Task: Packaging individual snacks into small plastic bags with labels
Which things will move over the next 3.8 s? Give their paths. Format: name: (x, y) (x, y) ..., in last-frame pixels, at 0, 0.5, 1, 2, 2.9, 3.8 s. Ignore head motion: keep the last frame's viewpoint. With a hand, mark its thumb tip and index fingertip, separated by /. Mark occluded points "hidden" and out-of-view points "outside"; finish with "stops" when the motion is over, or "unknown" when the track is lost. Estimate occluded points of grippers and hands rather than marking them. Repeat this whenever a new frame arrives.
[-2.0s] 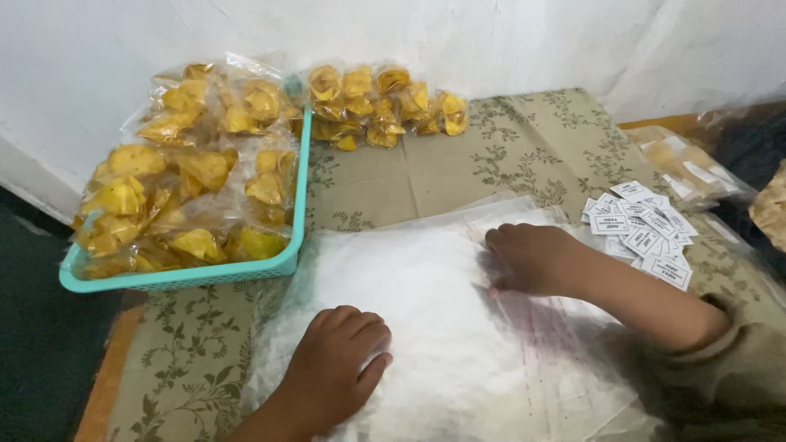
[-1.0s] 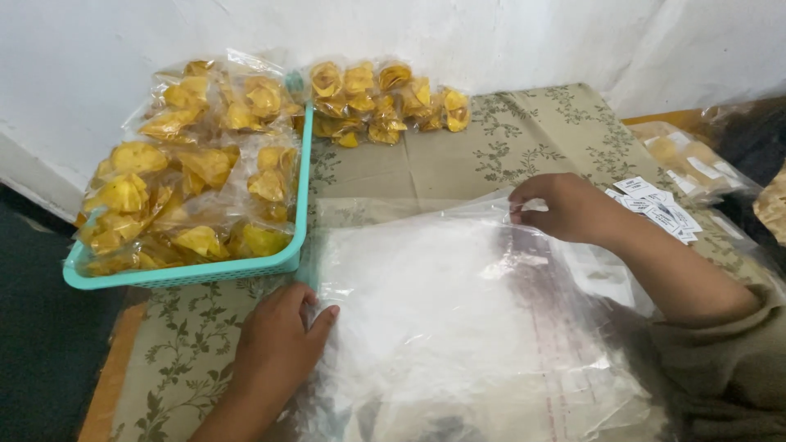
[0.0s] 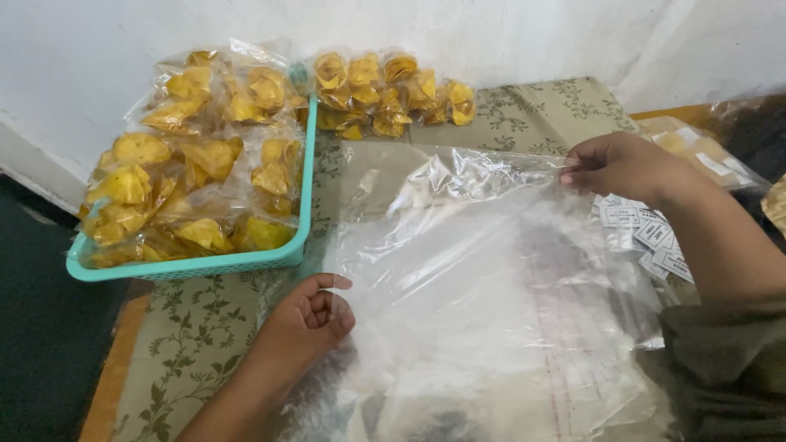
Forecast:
large clear plastic bag: (473, 289) (470, 315) (468, 306) (404, 287) (427, 289) (504, 297)
left hand: (354, 315)/(349, 289) (351, 342)/(346, 315) (333, 316)/(317, 321) (229, 326)/(207, 250) (280, 304)/(253, 185) (349, 294)/(311, 316)
right hand: (564, 182)/(567, 187) (540, 218)/(551, 225) (567, 171)/(526, 215) (539, 183)/(531, 281) (522, 194)/(486, 256) (535, 179)/(515, 188)

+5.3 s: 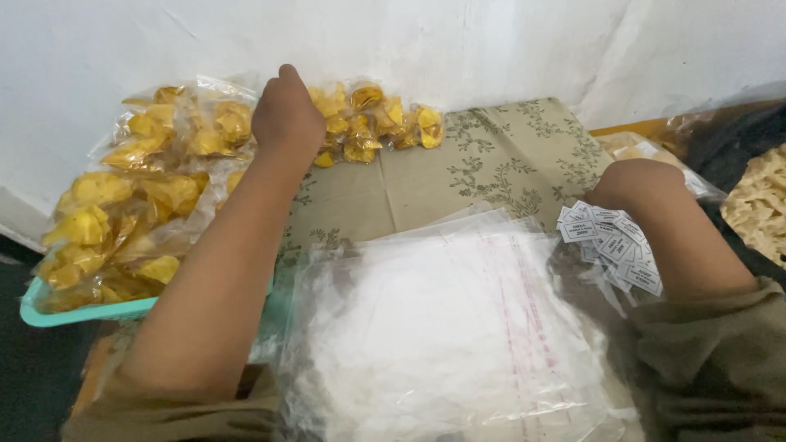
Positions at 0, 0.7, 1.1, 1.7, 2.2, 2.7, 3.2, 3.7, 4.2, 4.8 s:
large clear plastic bag: (436, 338) (436, 338) (436, 338) (436, 338) (460, 337) (472, 329) (453, 322) (445, 319) (446, 328) (441, 330)
small packet of yellow chips: hidden (436, 263) (438, 277) (422, 310) (417, 352) (428, 338) (395, 293) (391, 282) (392, 281) (392, 273)
white printed paper label: hidden hidden hidden hidden hidden hidden hidden hidden (539, 174) (468, 236)
left hand: (301, 117)/(297, 94) (413, 297)/(398, 281) (421, 323)/(409, 305) (418, 323)/(425, 265) (433, 357)/(452, 327) (445, 378)/(454, 347) (385, 330)/(392, 257) (396, 313)/(388, 248) (398, 307)/(387, 242) (396, 297)/(387, 241)
right hand: (571, 193)/(607, 192) (458, 346)/(462, 258) (448, 326)/(455, 287) (463, 309)/(458, 311) (528, 212)/(529, 215) (548, 197)/(541, 203) (600, 197)/(610, 207) (581, 242)/(573, 220) (544, 168)/(542, 164) (534, 229)/(485, 210)

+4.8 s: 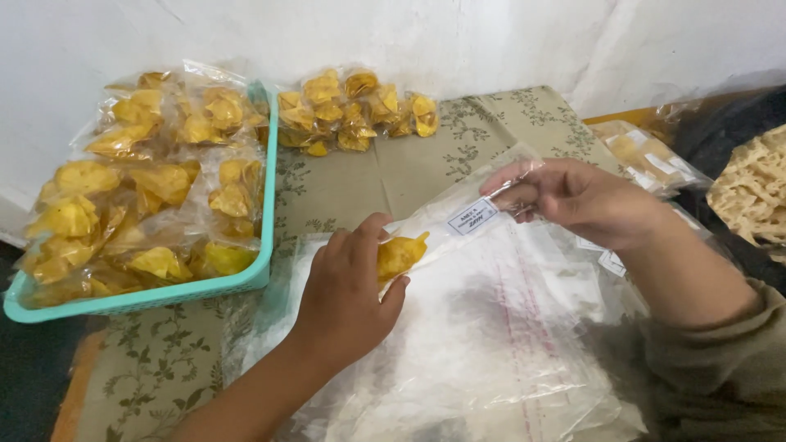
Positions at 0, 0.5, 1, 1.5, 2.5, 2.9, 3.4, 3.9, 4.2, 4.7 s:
large clear plastic bag: (454, 307) (451, 320) (448, 321) (450, 308) (445, 341) (445, 341) (445, 341) (445, 341) (448, 331) (451, 308)
small packet of yellow chips: (398, 255) (406, 263) (406, 267) (401, 259) (421, 314) (415, 311) (441, 296) (511, 194) (558, 185) (560, 189)
white printed paper label: (473, 217) (440, 256) (439, 260) (415, 262) (438, 303) (430, 301) (485, 244) (542, 185) (575, 179) (591, 167)
left hand: (400, 280)/(391, 225) (408, 287)/(400, 227) (405, 290)/(399, 230) (407, 287)/(385, 224) (411, 265)/(416, 273) (404, 260)/(409, 270) (435, 293)/(442, 283) (434, 306)/(419, 277) (404, 289)/(416, 296) (396, 260)/(405, 252)
right hand: (540, 208)/(489, 192) (480, 230)/(454, 228) (468, 248)/(459, 240) (504, 203)/(506, 163) (473, 245)/(466, 228) (505, 204)/(496, 207) (448, 300)/(444, 254) (561, 155)/(557, 124) (579, 146)/(570, 138) (603, 128)/(587, 127)

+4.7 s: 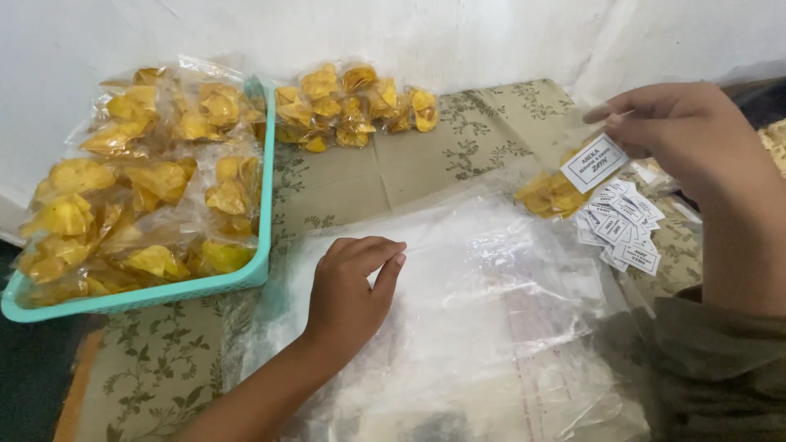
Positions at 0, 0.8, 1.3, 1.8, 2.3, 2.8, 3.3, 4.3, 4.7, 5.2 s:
large clear plastic bag: (448, 313) (451, 289) (445, 291) (439, 292) (434, 274) (430, 311) (403, 258) (446, 300) (447, 306) (447, 332)
small packet of yellow chips: (562, 184) (532, 217) (554, 150) (539, 275) (561, 253) (542, 281) (563, 297) (536, 181) (569, 157) (502, 239)
white printed paper label: (594, 162) (562, 190) (592, 137) (541, 252) (558, 228) (554, 247) (548, 268) (568, 164) (606, 142) (529, 221)
left hand: (396, 258)/(404, 249) (380, 238)/(386, 235) (377, 237)/(383, 232) (343, 217)/(348, 214) (344, 217)/(346, 215) (371, 235)/(373, 235) (252, 196)/(261, 192) (363, 227)/(369, 222) (365, 229)/(372, 221) (425, 281)/(420, 235)
right hand: (607, 121)/(590, 120) (569, 154)/(551, 160) (610, 101)/(607, 113) (531, 228)/(523, 234) (548, 204)/(526, 212) (519, 253)/(490, 252) (524, 246)/(498, 261) (588, 131)/(581, 130) (622, 107)/(609, 113) (538, 178)/(537, 176)

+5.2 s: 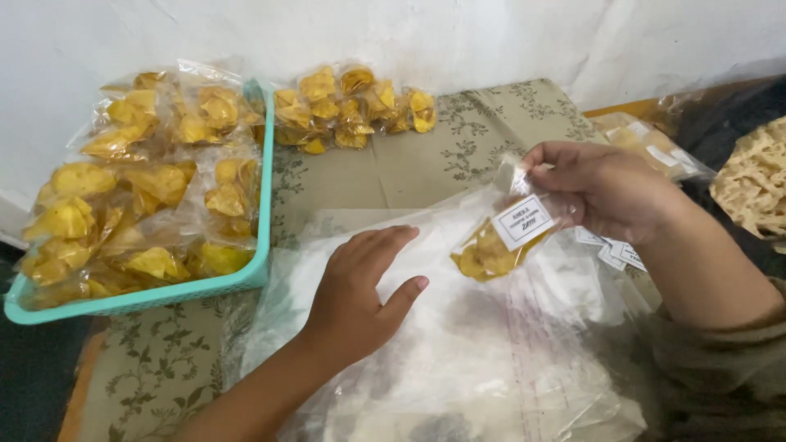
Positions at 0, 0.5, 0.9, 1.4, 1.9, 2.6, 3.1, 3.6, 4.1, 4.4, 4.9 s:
large clear plastic bag: (442, 331) (439, 330) (441, 327) (438, 321) (439, 330) (420, 295) (435, 311) (442, 325) (440, 336) (450, 325) (469, 322)
small packet of yellow chips: (497, 239) (448, 254) (511, 228) (479, 273) (388, 260) (442, 218) (414, 269) (393, 251) (386, 304) (387, 307) (395, 309)
white printed paper label: (523, 221) (475, 248) (555, 229) hidden hidden (475, 224) (440, 256) (417, 251) (402, 305) stops
left hand: (421, 281)/(415, 236) (398, 260)/(401, 240) (395, 253)/(397, 240) (384, 244)/(390, 230) (460, 310)/(467, 290) (295, 197)/(297, 168) (373, 229)/(389, 234) (400, 260)/(368, 258) (389, 320)/(345, 294) (374, 343)/(352, 288) (394, 283)/(370, 245)
right hand: (532, 178)/(530, 176) (485, 232)/(485, 218) (567, 216)/(571, 195) (540, 253)/(489, 248) (433, 260)/(421, 242) (473, 219)/(463, 232) (450, 253)/(434, 251) (444, 266)/(431, 250) (441, 294)/(420, 284) (515, 276)/(477, 278) (593, 117)/(581, 119)

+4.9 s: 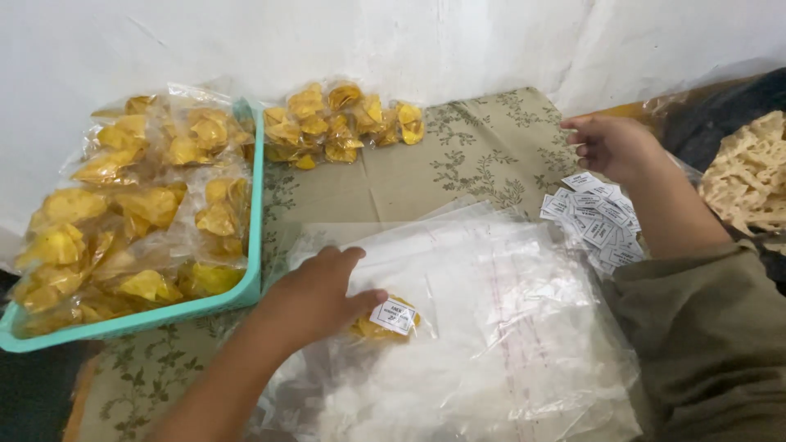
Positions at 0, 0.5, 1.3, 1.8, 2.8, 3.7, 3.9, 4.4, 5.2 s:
large clear plastic bag: (454, 331) (465, 321) (465, 321) (465, 321) (452, 293) (454, 296) (454, 291) stops
small packet of yellow chips: (306, 101) (306, 101) (440, 218) (422, 294) (378, 241) (386, 243) (382, 242) stops
left hand: (384, 295)/(360, 258) (340, 171)/(319, 141) (391, 288)/(392, 219) (409, 298)/(441, 252) (354, 273)/(338, 172) (361, 269)/(360, 183) (369, 273)/(354, 180) (393, 272)/(353, 180) (392, 272)/(362, 186)
right hand: (575, 124)/(564, 126) (568, 123)/(559, 126) (485, 233)/(463, 208) (449, 276)/(441, 213) (513, 169)/(515, 160) (534, 158)/(493, 192) (573, 115)/(530, 155) (568, 189)/(595, 179) (569, 145)/(575, 143)

